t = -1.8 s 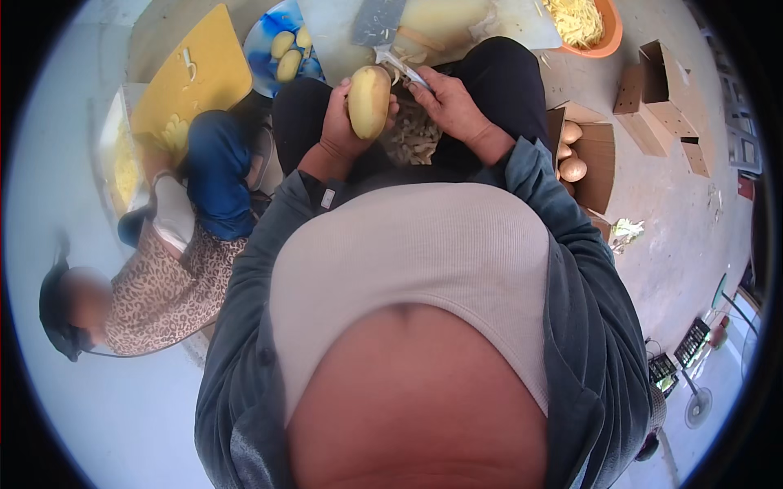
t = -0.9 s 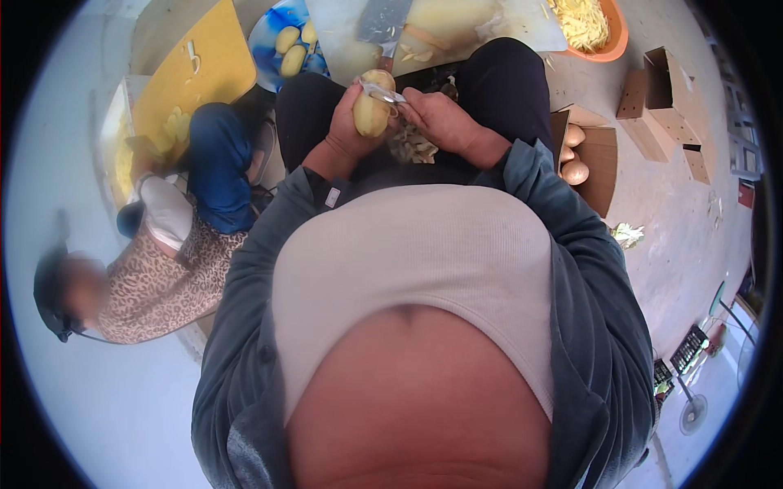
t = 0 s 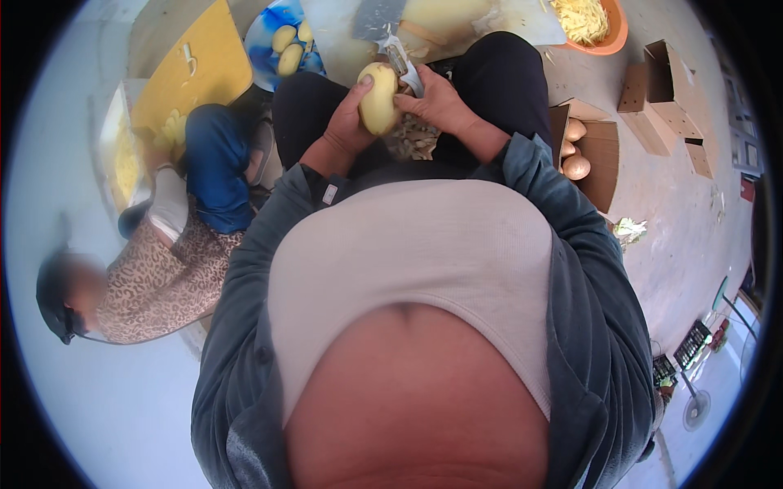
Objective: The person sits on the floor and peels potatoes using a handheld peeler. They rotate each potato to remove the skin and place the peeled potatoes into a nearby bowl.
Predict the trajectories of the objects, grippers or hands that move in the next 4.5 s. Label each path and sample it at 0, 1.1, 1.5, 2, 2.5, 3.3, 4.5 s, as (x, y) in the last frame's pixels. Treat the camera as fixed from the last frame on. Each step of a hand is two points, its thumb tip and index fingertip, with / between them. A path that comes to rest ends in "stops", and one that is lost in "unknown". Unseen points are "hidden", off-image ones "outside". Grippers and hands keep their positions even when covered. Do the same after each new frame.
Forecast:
white handheld peeler: (403, 62) (378, 93) (397, 63) (390, 76) (377, 99) (402, 66) (394, 69)
right hand: (393, 100)/(406, 81) (397, 106)/(406, 101) (406, 81)/(415, 80) (402, 92)/(415, 90) (395, 114)/(404, 109) (396, 102)/(409, 75) (407, 88)/(419, 85)

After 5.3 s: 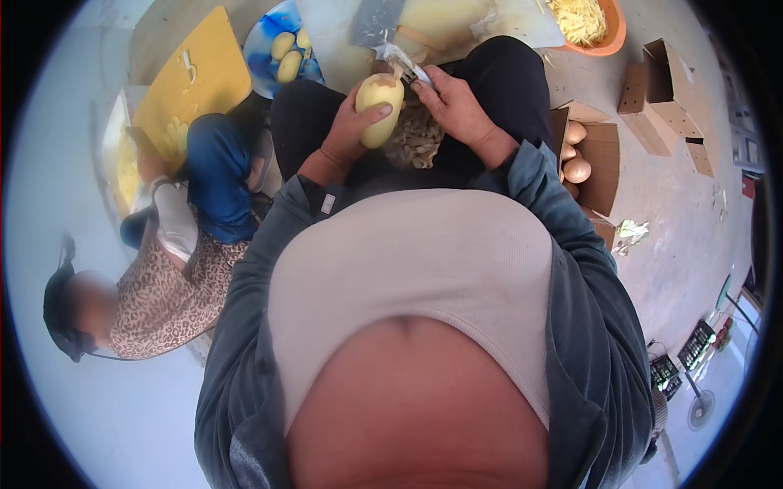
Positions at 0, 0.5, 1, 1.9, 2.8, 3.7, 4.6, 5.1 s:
large oval partly peeled potato: (379, 109) (376, 107) (381, 111) (375, 106) (388, 119) (390, 125) (384, 113) (382, 111)
white handheld peeler: (405, 62) (401, 72) (392, 85) (404, 68) (400, 71) (410, 65) (411, 68) (403, 71)
left hand: (388, 106)/(387, 82) (388, 104)/(381, 80) (399, 115)/(382, 82) (386, 107)/(381, 80) (396, 126)/(403, 96) (394, 138)/(408, 100) (397, 118)/(394, 90) (396, 115)/(388, 86)
right hand: (416, 87)/(418, 79) (419, 93)/(423, 86) (411, 103)/(421, 98) (422, 90)/(426, 85) (419, 92)/(420, 84) (423, 86)/(421, 74) (423, 87)/(426, 75) (416, 92)/(423, 90)

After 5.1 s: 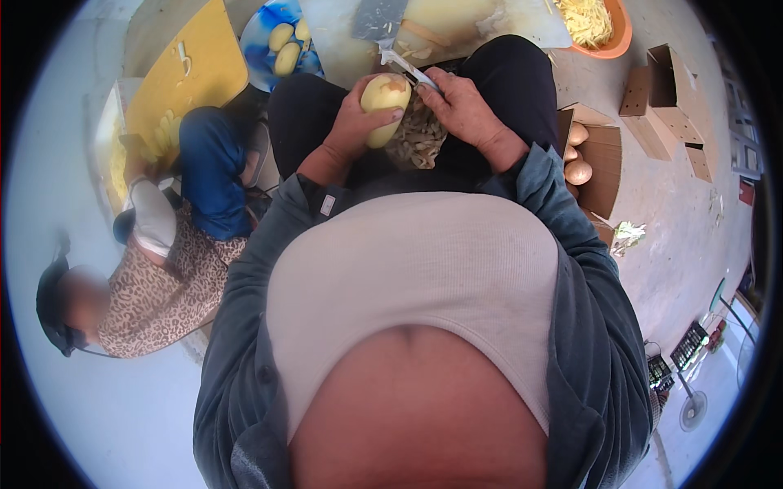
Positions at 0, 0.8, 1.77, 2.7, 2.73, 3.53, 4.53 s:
white handheld peeler: (407, 66) (393, 83) (401, 70) (399, 69) (398, 70) (407, 63) (401, 75)
left hand: (399, 112)/(391, 81) (402, 109)/(385, 82) (394, 103)/(373, 75) (395, 104)/(375, 77) (395, 104)/(375, 77) (395, 107)/(378, 78) (406, 116)/(381, 78)

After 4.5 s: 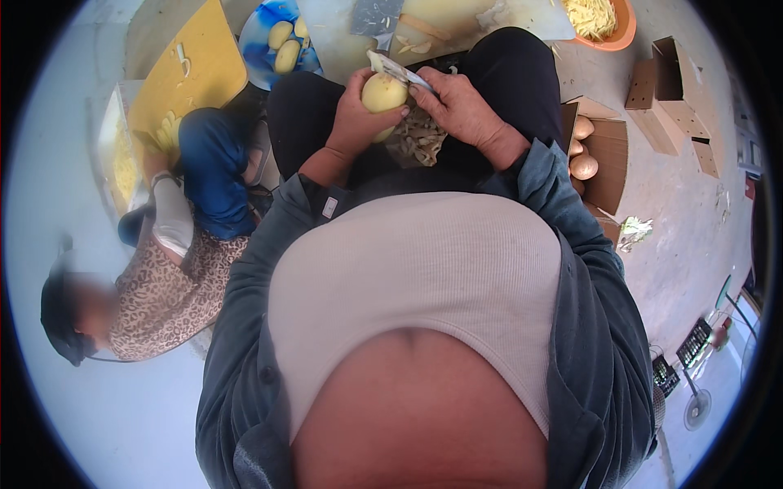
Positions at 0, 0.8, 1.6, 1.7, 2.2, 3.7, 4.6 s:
large oval partly peeled potato: (383, 100) (384, 98) (388, 114) (386, 115) (389, 139) (387, 142) (380, 128)
white handheld peeler: (399, 71) (409, 61) (400, 71) (399, 72) (402, 103) (406, 120) (402, 135)
left hand: (405, 112)/(379, 74) (405, 111)/(382, 72) (404, 136)/(392, 92) (403, 138)/(391, 93) (397, 171)/(399, 116) (401, 160)/(397, 121) (398, 140)/(390, 106)
right hand: (412, 92)/(421, 90) (407, 87)/(418, 85) (396, 112)/(403, 85) (396, 112)/(402, 87) (422, 111)/(427, 127) (425, 129)/(433, 143) (423, 140)/(430, 155)

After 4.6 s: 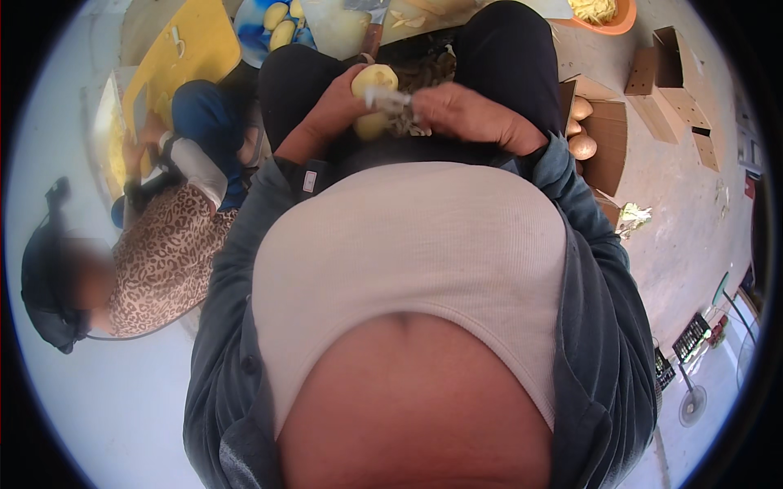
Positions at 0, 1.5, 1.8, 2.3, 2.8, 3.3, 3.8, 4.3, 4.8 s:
large oval partly peeled potato: (373, 98) (373, 99) (354, 85) (352, 89) (360, 92) (370, 102) (369, 95) (375, 111) (368, 93)
white handheld peeler: (394, 101) (406, 55) (404, 57) (402, 53) (392, 60) (402, 45) (393, 55) (394, 55) (404, 49)
left hand: (391, 109)/(384, 77) (381, 100)/(386, 71) (333, 56)/(373, 53) (327, 64)/(371, 58) (345, 68)/(385, 68) (361, 87)/(397, 82) (354, 64)/(392, 72) (371, 96)/(403, 90) (357, 63)/(392, 67)
right hand: (416, 106)/(423, 122) (415, 75)/(417, 77) (416, 78)/(416, 81) (415, 77)/(414, 79) (408, 83)/(406, 75) (412, 69)/(421, 66) (407, 79)/(411, 75) (413, 74)/(423, 70) (415, 71)/(423, 70)

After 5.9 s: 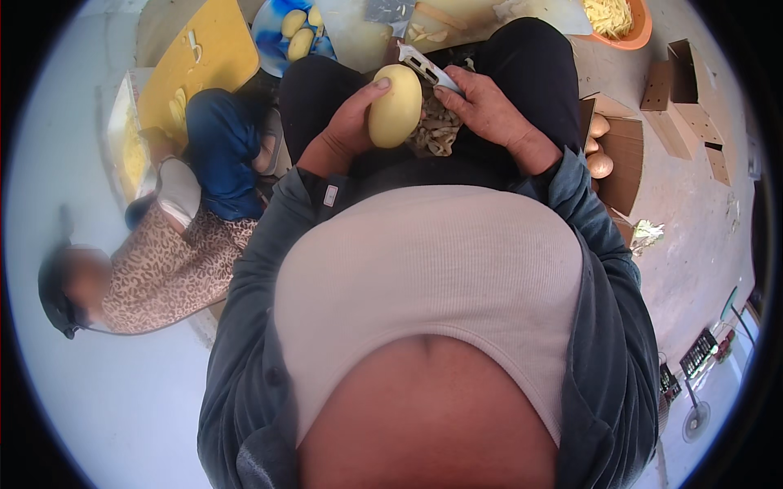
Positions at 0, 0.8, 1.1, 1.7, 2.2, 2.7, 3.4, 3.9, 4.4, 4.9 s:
left hand: (383, 79)/(414, 83) (389, 83)/(415, 85) (390, 83)/(416, 85) (394, 85)/(418, 84) (396, 86)/(419, 87) stops

